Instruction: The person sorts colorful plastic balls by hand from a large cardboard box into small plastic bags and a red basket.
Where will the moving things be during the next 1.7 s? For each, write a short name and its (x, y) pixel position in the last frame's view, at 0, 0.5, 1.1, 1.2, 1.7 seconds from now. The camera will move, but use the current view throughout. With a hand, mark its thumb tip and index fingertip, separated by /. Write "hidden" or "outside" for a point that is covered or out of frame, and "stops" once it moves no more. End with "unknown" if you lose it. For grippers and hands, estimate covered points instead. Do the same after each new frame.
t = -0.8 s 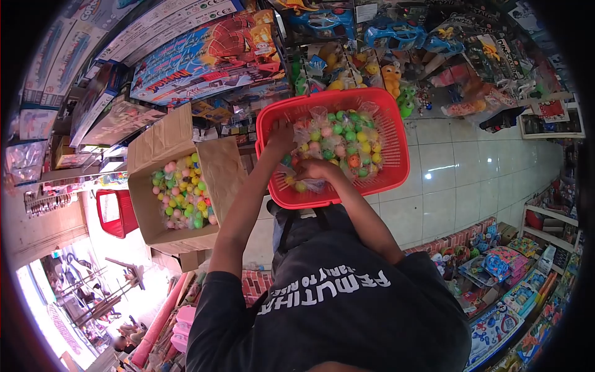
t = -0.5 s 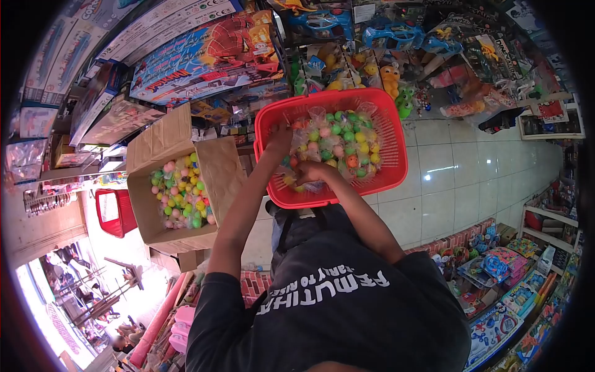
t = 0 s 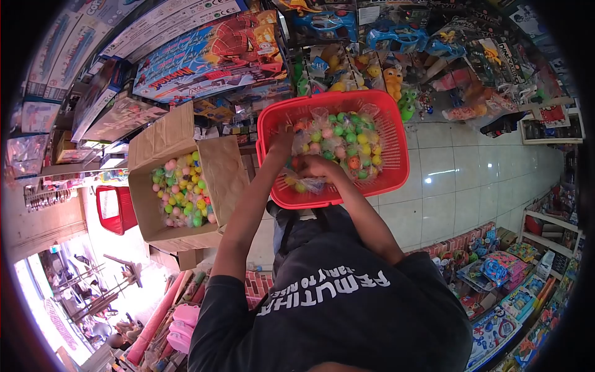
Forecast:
small clear plastic bag with yellow ball: (292, 168) (287, 132) stops
left hand: (287, 145)/(287, 130) (297, 147)/(294, 141) (291, 147)/(289, 140) (290, 148)/(289, 140) (294, 153)/(293, 137)
right hand: (299, 181)/(301, 172) (291, 142)/(292, 134) (290, 151)/(291, 141) (290, 152)/(291, 141) (291, 151)/(297, 126)

